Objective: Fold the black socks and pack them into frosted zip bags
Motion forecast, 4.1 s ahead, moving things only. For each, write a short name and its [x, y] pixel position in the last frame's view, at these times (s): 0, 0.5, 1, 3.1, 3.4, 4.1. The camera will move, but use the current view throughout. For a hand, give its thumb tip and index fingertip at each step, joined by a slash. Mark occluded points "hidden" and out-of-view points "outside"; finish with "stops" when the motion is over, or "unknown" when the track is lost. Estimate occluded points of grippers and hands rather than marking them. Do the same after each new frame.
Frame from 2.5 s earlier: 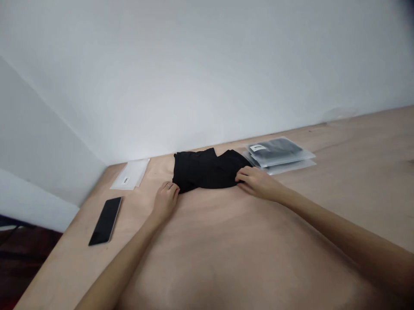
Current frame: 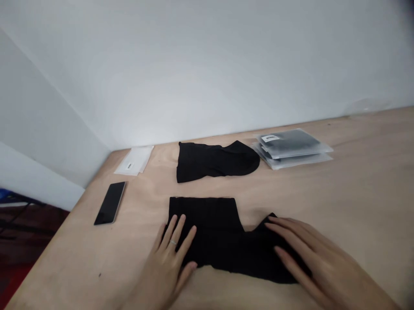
black sock: [226, 245] [225, 242] [233, 245] [272, 231] [261, 226] [217, 240]
left hand: [190, 256]/[196, 228] [179, 236]/[183, 210] [170, 208]/[177, 208] [197, 266]/[207, 245] [199, 269]/[208, 241] [202, 275]/[214, 247]
right hand: [280, 252]/[263, 227] [258, 240]/[243, 215] [236, 209]/[236, 212] [326, 206]/[325, 221] unknown

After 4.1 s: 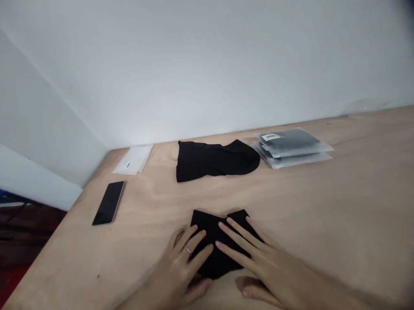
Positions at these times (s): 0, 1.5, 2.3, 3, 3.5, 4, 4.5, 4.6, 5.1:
black sock: [219, 240] [247, 245] [245, 234] [246, 231] [229, 239] [223, 224] [214, 238] [213, 244] [207, 256]
frosted zip bag: [133, 160] [151, 169] [180, 232] [179, 234] [177, 233] [179, 238] [179, 249] stops
left hand: [203, 276]/[215, 248] [146, 180]/[144, 188] [194, 252]/[194, 260] [196, 265]/[201, 266] [191, 254]/[201, 222] [192, 244]/[197, 252] [195, 251]/[207, 247] [193, 254]/[202, 243] [194, 242]/[200, 223]
right hand: [242, 289]/[216, 245] [275, 297]/[244, 278] [234, 260]/[212, 244] [223, 255]/[207, 238] [223, 258]/[208, 237] [220, 235]/[205, 219] [205, 285]/[193, 267] [215, 284]/[198, 260] [227, 270]/[200, 250]

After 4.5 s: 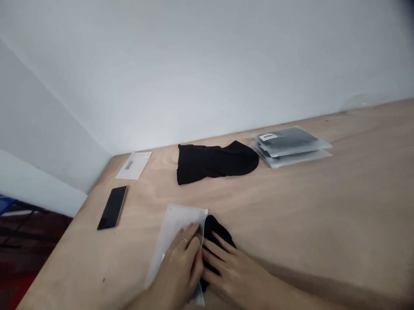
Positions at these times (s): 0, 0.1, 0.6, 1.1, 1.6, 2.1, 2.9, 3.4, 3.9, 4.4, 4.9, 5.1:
black sock: [215, 239] [214, 245] [209, 257] [208, 246] [189, 228] [191, 225] [192, 227] [197, 260] [199, 259] [191, 242] [220, 225] [273, 134]
frosted zip bag: [178, 248] [179, 246] [178, 245] [184, 235] [184, 232] [184, 230] [186, 240] [195, 260] [203, 261] [196, 243] [225, 225] [277, 138]
left hand: [196, 252]/[208, 248] [194, 255]/[203, 244] [195, 244]/[201, 224] [201, 253]/[208, 223] [200, 249]/[214, 226] [200, 242]/[210, 220] [199, 233]/[205, 208] [201, 231]/[198, 206] [200, 201]/[195, 208] [184, 189]/[180, 197] [186, 189]/[187, 190] [173, 190]/[175, 188]
right hand: [207, 286]/[194, 269] [216, 284]/[199, 261] [229, 271]/[202, 251] [235, 292]/[213, 266] [211, 290]/[197, 237] [217, 298]/[204, 252] [224, 220]/[217, 224] [209, 208]/[213, 213] [201, 207]/[208, 202] [231, 266]/[229, 249] [224, 214]/[224, 226] [277, 136]/[272, 136]

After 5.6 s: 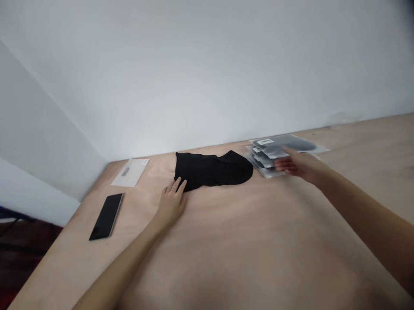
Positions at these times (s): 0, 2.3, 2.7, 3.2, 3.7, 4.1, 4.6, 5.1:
black sock: [213, 170] [223, 237] [216, 235] [219, 238] [221, 240] [215, 243] [217, 245] [220, 245]
left hand: [183, 195]/[187, 182] [165, 224]/[161, 216] [188, 251]/[198, 224] [176, 228]/[182, 210] [172, 208]/[177, 203] [161, 232]/[170, 230] [164, 245]/[171, 243] [173, 247]/[176, 245]
right hand: [270, 153]/[267, 154] [273, 237]/[272, 237] [249, 272]/[229, 238] [246, 241]/[232, 217] [223, 208]/[222, 209] [239, 229]/[227, 231] [248, 250]/[230, 250] [249, 258]/[235, 245]

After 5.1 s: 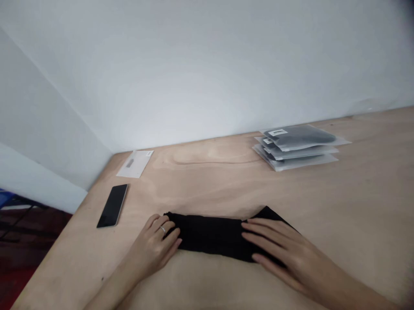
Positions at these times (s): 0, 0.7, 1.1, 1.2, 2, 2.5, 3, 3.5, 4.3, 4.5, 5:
black sock: [226, 237] [246, 236] [275, 224] [278, 220] [220, 224] [220, 222] [218, 232] [225, 232] [244, 267] [239, 269] [239, 273]
frosted zip bag: [135, 164] [135, 164] [135, 164] [135, 164] [135, 164] [135, 164] [135, 164] [153, 175] [199, 203] [194, 202] [201, 208]
left hand: [177, 236]/[181, 234] [231, 248]/[242, 238] [217, 250]/[223, 234] [209, 244]/[216, 233] [215, 254]/[222, 220] [210, 235]/[216, 226] [146, 168]/[145, 165] unknown

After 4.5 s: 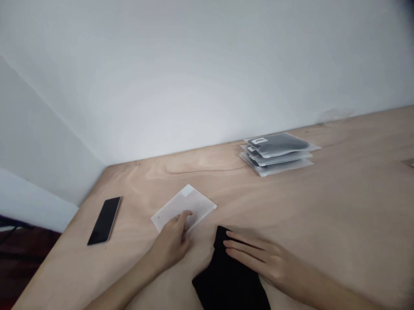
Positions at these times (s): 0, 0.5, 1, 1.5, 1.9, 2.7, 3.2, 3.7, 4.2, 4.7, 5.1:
black sock: [229, 277] [227, 281] [222, 273] [218, 264] [208, 255] [204, 233] [200, 229] [199, 213] [191, 214] stops
frosted zip bag: [184, 212] [191, 217] [191, 219] [190, 220] [189, 216] [190, 212] [191, 210] [191, 211] [191, 213] [192, 216] [194, 216]
left hand: [181, 235]/[192, 222] [193, 238]/[194, 246] [198, 238]/[197, 247] [202, 234]/[206, 211] [203, 230]/[212, 214] [196, 225]/[203, 208] [184, 235]/[187, 237] [197, 232]/[195, 240] [199, 240]/[200, 247] [191, 218]/[190, 200] [197, 220]/[196, 196]
right hand: [252, 255]/[225, 253] [237, 259]/[213, 257] [219, 237]/[207, 235] [243, 256]/[209, 239] [229, 260]/[203, 238] [214, 236]/[196, 216] [204, 253]/[190, 224] [203, 231]/[193, 211] [196, 260]/[186, 238] [213, 284]/[195, 237] [192, 293]/[181, 244]

